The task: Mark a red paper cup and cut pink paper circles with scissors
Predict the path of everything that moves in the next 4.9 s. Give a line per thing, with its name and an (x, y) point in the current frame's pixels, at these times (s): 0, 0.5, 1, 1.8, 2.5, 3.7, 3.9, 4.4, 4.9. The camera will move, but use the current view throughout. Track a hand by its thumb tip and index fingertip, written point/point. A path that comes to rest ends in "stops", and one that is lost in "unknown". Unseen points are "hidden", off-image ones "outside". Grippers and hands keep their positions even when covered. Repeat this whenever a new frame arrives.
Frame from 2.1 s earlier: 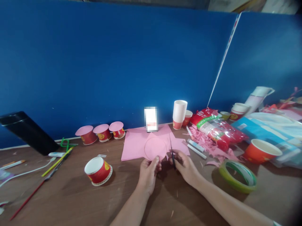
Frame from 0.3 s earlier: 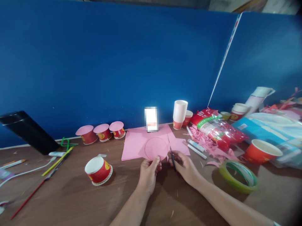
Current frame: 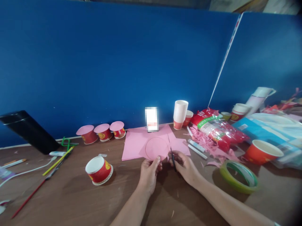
right hand: (171, 159)/(169, 153) (170, 160)/(169, 153) (166, 167)/(164, 157) stops

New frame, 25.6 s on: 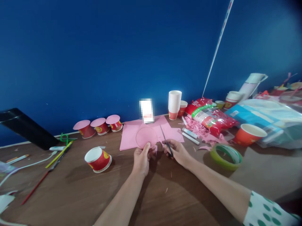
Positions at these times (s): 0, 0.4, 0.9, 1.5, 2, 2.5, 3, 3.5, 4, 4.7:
pink paper piece with drawn circle: (147, 138) (147, 137) (149, 137) (150, 138) (149, 137) (153, 137) (153, 138) (153, 138) (152, 138) (147, 136)
black-handled scissors: (167, 143) (165, 143) (164, 143) (164, 145) (163, 143) (166, 149) (167, 150) (167, 146) (167, 137) (162, 142)
right hand: (164, 145)/(162, 144) (162, 147)/(162, 146) (162, 149)/(161, 147) (162, 148)/(160, 146) (161, 149)/(160, 147) (162, 149)/(160, 147) (162, 150)/(160, 147) (161, 144)/(163, 147) (163, 139)/(162, 139) (159, 148)/(157, 142)

